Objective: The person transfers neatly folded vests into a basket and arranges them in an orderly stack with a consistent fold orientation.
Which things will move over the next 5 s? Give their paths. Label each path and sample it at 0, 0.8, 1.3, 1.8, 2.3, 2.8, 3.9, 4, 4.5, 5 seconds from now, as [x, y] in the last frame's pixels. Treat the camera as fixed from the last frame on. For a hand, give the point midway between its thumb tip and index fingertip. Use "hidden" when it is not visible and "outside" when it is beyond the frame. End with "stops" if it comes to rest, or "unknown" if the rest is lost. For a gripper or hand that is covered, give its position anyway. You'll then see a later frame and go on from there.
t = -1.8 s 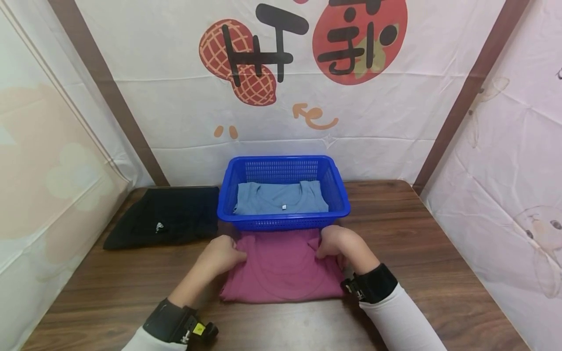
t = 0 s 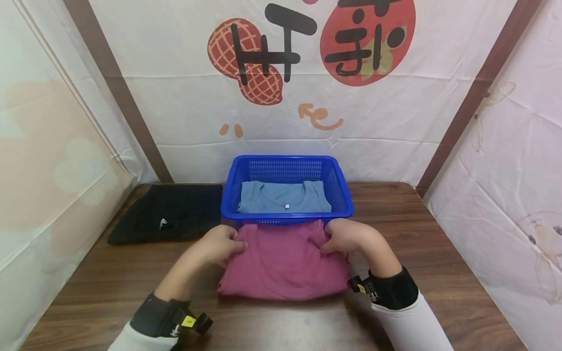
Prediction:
folded pink vest: [284, 261] [287, 257] [289, 246] [290, 226] [290, 212] [286, 209] [285, 193] [285, 192] [284, 187] [284, 185]
left hand: [231, 248] [232, 241] [233, 230] [231, 212] [233, 200] [231, 194] [233, 181] [234, 180] [234, 175] [235, 173]
right hand: [315, 251] [324, 243] [328, 234] [324, 212] [320, 196] [315, 195] [313, 183] [313, 182] [311, 176] [310, 175]

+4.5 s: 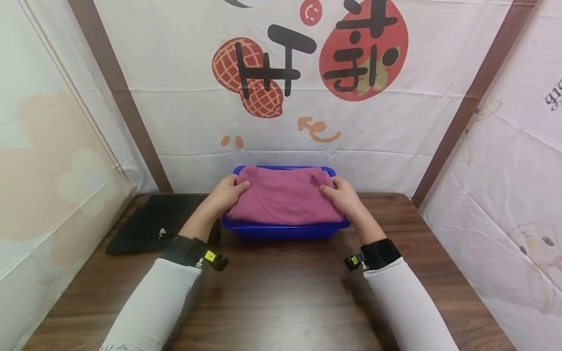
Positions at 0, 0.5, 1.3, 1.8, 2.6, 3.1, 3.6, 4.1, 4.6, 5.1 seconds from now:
left hand: [235, 184] [236, 182] [237, 184] [238, 186] [240, 188] [241, 189] [241, 190] [241, 191] stops
right hand: [310, 186] [310, 185] [310, 187] [310, 188] [309, 190] [307, 193] [307, 194] stops

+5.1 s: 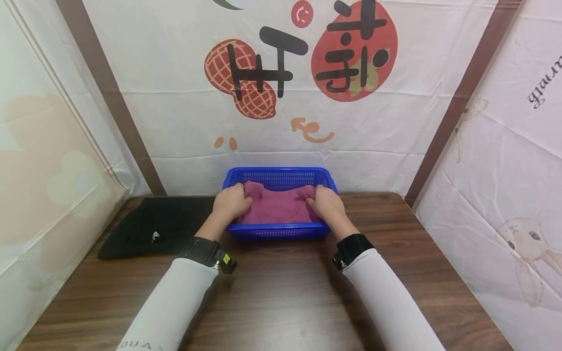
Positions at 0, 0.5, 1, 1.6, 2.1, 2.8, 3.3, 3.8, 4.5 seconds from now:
left hand: [236, 196] [233, 197] [234, 201] [233, 205] [230, 194] [234, 190] [232, 180] [227, 187] [199, 231]
right hand: [300, 198] [301, 196] [299, 202] [300, 206] [300, 200] [301, 187] [300, 178] [293, 183] [264, 218]

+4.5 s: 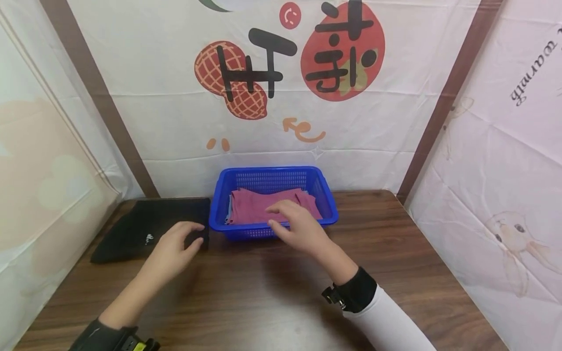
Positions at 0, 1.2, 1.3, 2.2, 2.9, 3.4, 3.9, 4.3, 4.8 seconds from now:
folded black vest: [156, 226] [156, 226] [156, 226] [159, 229] [164, 238] [165, 248] [169, 260] [174, 266] [183, 273]
left hand: [191, 232] [115, 256] [115, 257] [116, 258] [117, 268] [117, 279] [120, 298] [128, 307] [137, 315]
right hand: [255, 217] [174, 261] [172, 259] [175, 254] [179, 267] [180, 278] [186, 288] [193, 295] [205, 301]

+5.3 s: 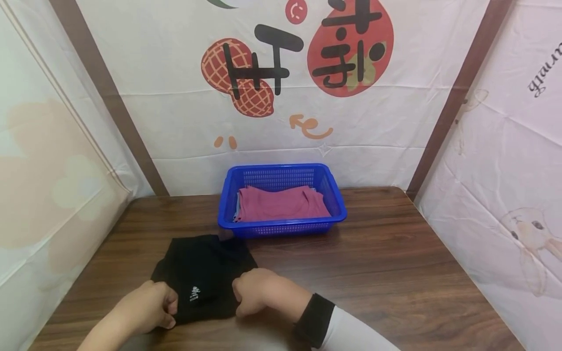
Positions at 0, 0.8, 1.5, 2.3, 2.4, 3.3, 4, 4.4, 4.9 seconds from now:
folded black vest: [205, 277] [231, 280] [253, 279] [279, 276] [282, 277] [292, 279] [288, 280] stops
left hand: [161, 320] [187, 324] [212, 321] [241, 319] [244, 319] [247, 285] [236, 266] [238, 273] [237, 274]
right hand: [229, 307] [254, 313] [278, 311] [307, 306] [311, 306] [320, 276] [319, 257] [315, 265] [311, 264]

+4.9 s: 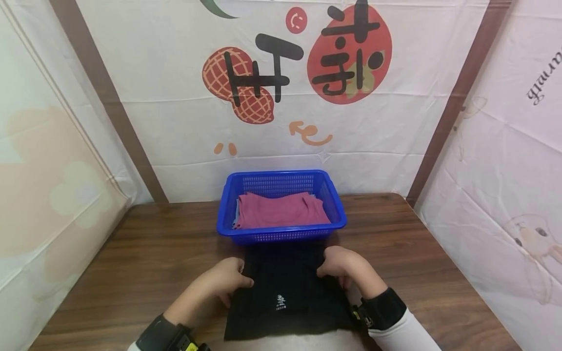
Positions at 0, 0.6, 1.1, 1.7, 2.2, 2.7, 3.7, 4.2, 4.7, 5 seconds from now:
folded black vest: [287, 290] [287, 289] [287, 289] [288, 284] [288, 285] [289, 281] [284, 252] [283, 236] [280, 229] [281, 224]
left hand: [236, 281] [238, 273] [237, 269] [235, 264] [236, 262] [235, 260] [225, 231] [222, 217] [219, 215] [221, 211]
right hand: [311, 272] [311, 269] [308, 265] [310, 260] [315, 259] [323, 255] [315, 228] [315, 212] [312, 204] [312, 200]

